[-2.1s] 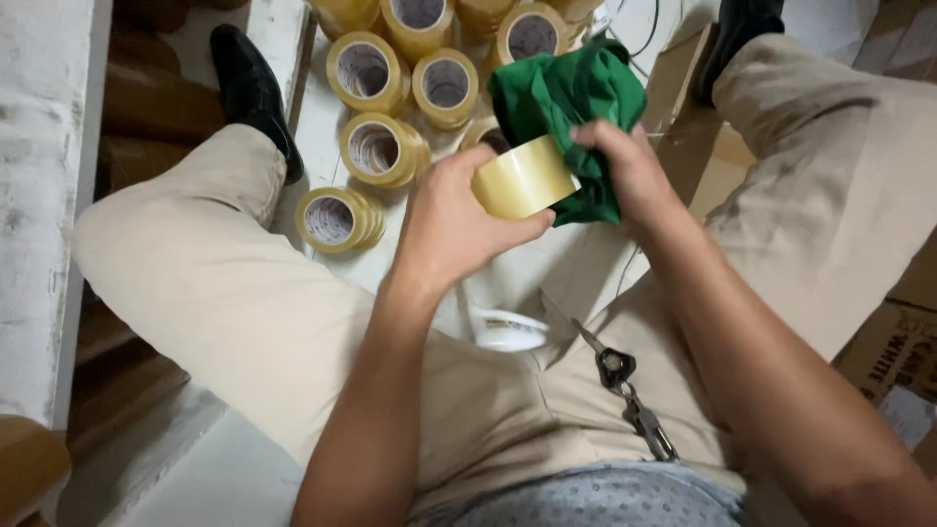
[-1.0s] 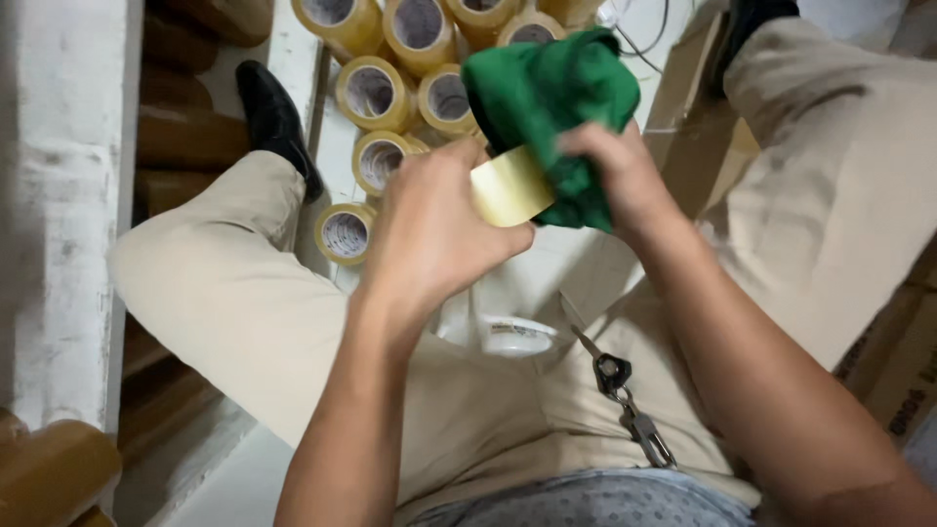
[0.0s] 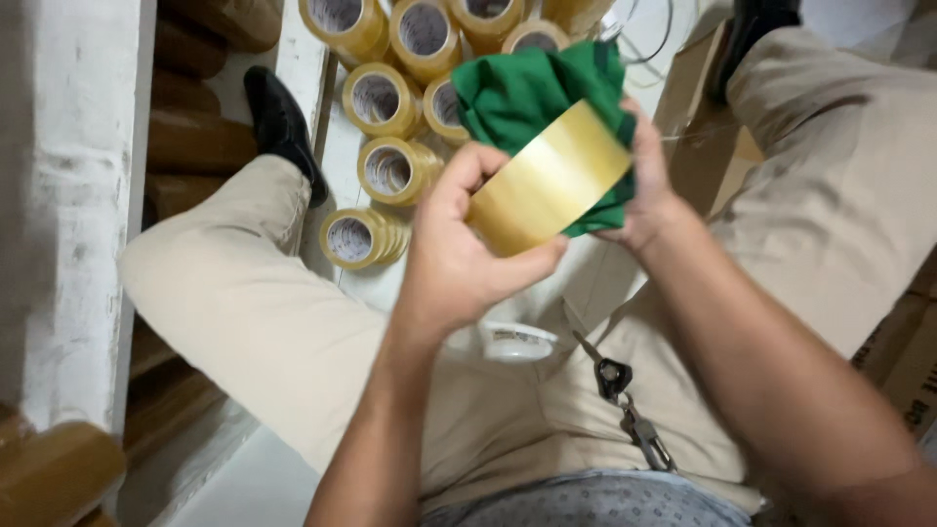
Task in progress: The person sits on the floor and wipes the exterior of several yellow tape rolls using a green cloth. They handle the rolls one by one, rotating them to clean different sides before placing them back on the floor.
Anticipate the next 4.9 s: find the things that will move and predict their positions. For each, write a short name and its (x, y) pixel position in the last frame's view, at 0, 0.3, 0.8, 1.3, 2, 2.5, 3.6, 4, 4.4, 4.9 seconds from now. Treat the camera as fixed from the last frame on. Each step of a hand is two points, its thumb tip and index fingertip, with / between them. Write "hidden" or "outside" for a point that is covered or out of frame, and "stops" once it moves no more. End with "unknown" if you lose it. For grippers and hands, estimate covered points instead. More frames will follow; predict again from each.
green cloth: (534, 100) (559, 113) (566, 119) (540, 73) (551, 94) (547, 80) (582, 70) (580, 85) (589, 53) (564, 82)
yellow tape roll: (549, 179) (522, 193) (522, 213) (555, 161) (552, 161) (549, 162) (546, 158) (554, 159) (563, 161) (533, 164)
left hand: (564, 240)/(518, 193) (557, 250)/(524, 190) (561, 233)/(521, 196) (578, 221)/(532, 179) (542, 209)/(514, 170) (552, 226)/(513, 181) (536, 200)/(511, 163) (553, 195)/(529, 143) (564, 207)/(538, 157) (529, 207)/(502, 172)
right hand: (596, 120)/(566, 121) (580, 143)/(569, 135) (571, 146)/(573, 118) (610, 77)/(579, 64) (544, 168)/(579, 40) (592, 94)/(576, 104) (587, 114)/(578, 88) (575, 155)/(612, 27) (621, 97)/(604, 90) (596, 114)/(571, 100)

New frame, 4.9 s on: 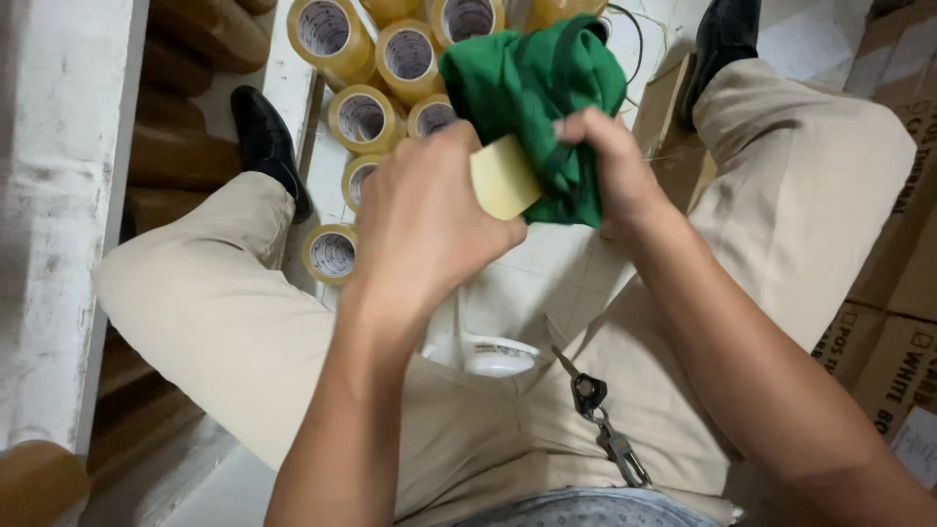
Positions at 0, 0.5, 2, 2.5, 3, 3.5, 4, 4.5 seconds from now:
green cloth: (534, 102) (540, 102) (489, 118) (519, 140) (497, 123) (515, 152) (514, 106) (512, 115)
yellow tape roll: (505, 177) (504, 187) (511, 180) (503, 234) (538, 208) (503, 252) (516, 223) (532, 190)
left hand: (503, 218)/(476, 185) (527, 201)/(492, 167) (541, 246)/(491, 196) (530, 254)/(500, 228) (561, 276)/(520, 228) (523, 266)/(486, 241) (532, 258)/(501, 210) (561, 260)/(519, 203)
right hand: (564, 131)/(542, 118) (539, 149)/(541, 100) (549, 108)/(531, 125) (509, 173)/(522, 86) (565, 107)/(537, 146) (516, 197)/(531, 110) (518, 144)/(506, 104) (563, 113)/(528, 123)

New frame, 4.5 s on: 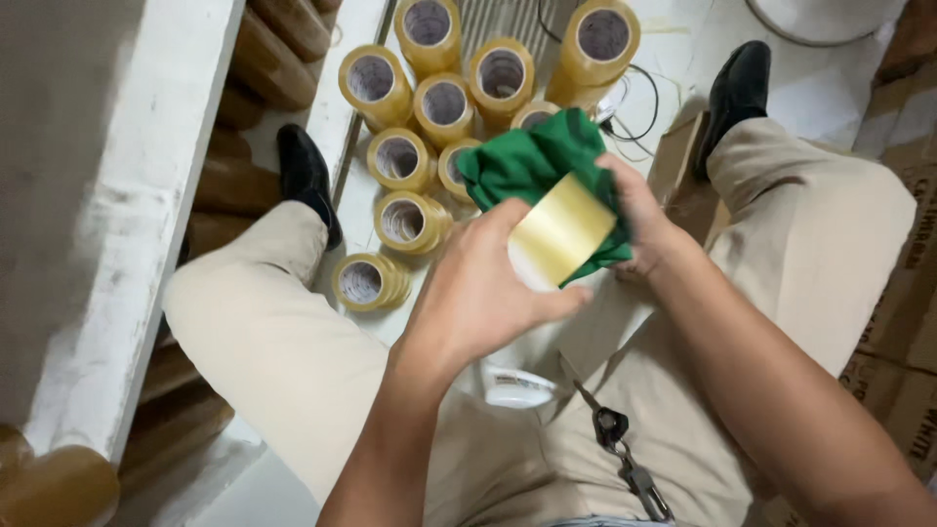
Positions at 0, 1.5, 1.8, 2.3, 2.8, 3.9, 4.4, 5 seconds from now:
green cloth: (539, 164) (545, 131) (525, 144) (539, 148) (520, 144) (482, 141) (555, 175) (505, 210)
yellow tape roll: (561, 231) hidden hidden (552, 226) (526, 258) (536, 175) (380, 155) (405, 169)
left hand: (588, 293)/(548, 242) (590, 222)/(549, 178) (583, 233)/(551, 191) (578, 294)/(530, 243) (571, 267)/(534, 226) (572, 248)/(535, 193) (410, 179)/(389, 155) (429, 195)/(407, 174)
right hand: (585, 163)/(553, 171) (558, 209)/(569, 36) (545, 217)/(536, 49) (577, 146)/(564, 156) (534, 212)/(542, 42) (592, 130)/(580, 133) (531, 158)/(559, 147) (480, 233)/(504, 169)

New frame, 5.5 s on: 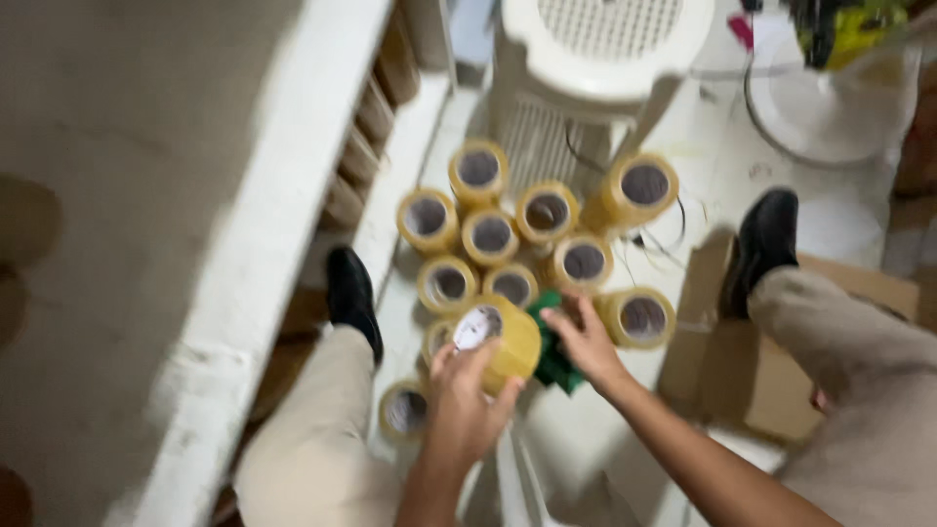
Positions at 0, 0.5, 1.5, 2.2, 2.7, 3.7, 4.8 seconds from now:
green cloth: (555, 344) (543, 321) (543, 321) (543, 321) (547, 332) (600, 318) (663, 271)
yellow tape roll: (495, 343) (541, 124) hidden hidden hidden hidden hidden
yellow tape roll: hidden hidden hidden hidden hidden (551, 342) (600, 334)
left hand: (520, 380)/(500, 343) (547, 195)/(473, 81) outside outside (475, 273)/(467, 272) (555, 326)/(575, 327) (661, 391)/(655, 363)
right hand: (547, 313)/(555, 295) (573, 129)/(557, 81) outside (465, 1)/outside (530, 330)/(574, 283) (549, 311)/(572, 296) (645, 306)/(670, 243)

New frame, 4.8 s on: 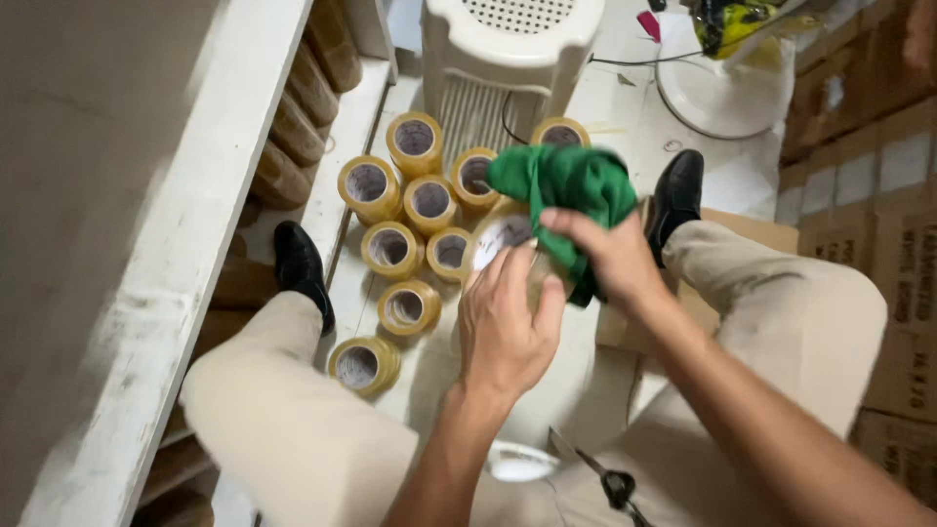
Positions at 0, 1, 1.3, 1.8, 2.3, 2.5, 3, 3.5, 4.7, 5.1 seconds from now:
green cloth: (571, 198) (527, 241) (552, 232) (543, 232) (525, 265) (535, 288) (550, 294) (539, 304) (556, 281) (542, 269)
yellow tape roll: (509, 249) (468, 276) (492, 272) (535, 298) (508, 310) (502, 320) (529, 335) (492, 321) (513, 332) (523, 312)
left hand: (549, 279)/(546, 260) (504, 293)/(490, 271) (528, 294)/(518, 282) (565, 320)/(511, 315) (538, 311)/(504, 328) (530, 333)/(498, 350) (542, 335)/(503, 339) (515, 314)/(492, 320) (522, 323)/(512, 329) (549, 336)/(499, 318)
right hand: (532, 208)/(559, 159) (502, 279)/(539, 194) (527, 265)/(558, 203) (574, 229)/(540, 241) (509, 253)/(520, 230) (516, 284)/(528, 231) (574, 259)/(547, 263) (527, 317)/(568, 217) (548, 287)/(559, 234) (566, 234)/(535, 232)

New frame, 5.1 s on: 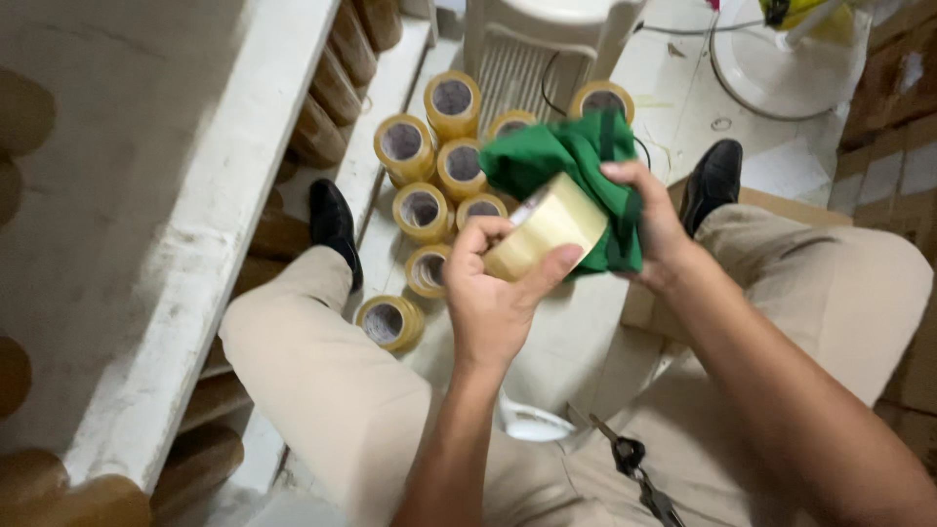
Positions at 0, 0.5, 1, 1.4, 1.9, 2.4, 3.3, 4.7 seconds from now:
green cloth: (574, 173) (582, 194) (597, 185) (587, 191) (588, 193) (581, 180) (589, 190) (587, 185)
yellow tape roll: (546, 231) (540, 256) (559, 235) (546, 242) (546, 243) (584, 232) (546, 245) (591, 237)
left hand: (570, 254)/(521, 238) (573, 269)/(535, 268) (559, 242)/(544, 237) (574, 250)/(547, 256) (560, 244)/(547, 241) (594, 244)/(555, 252) (575, 247)/(554, 255) (598, 239)/(566, 221)
right hand: (593, 163)/(560, 167) (575, 217)/(576, 191) (595, 196)/(586, 186) (600, 189)/(587, 170) (587, 220)/(583, 198) (612, 173)/(578, 191) (615, 192)/(593, 194) (620, 184)/(582, 195)

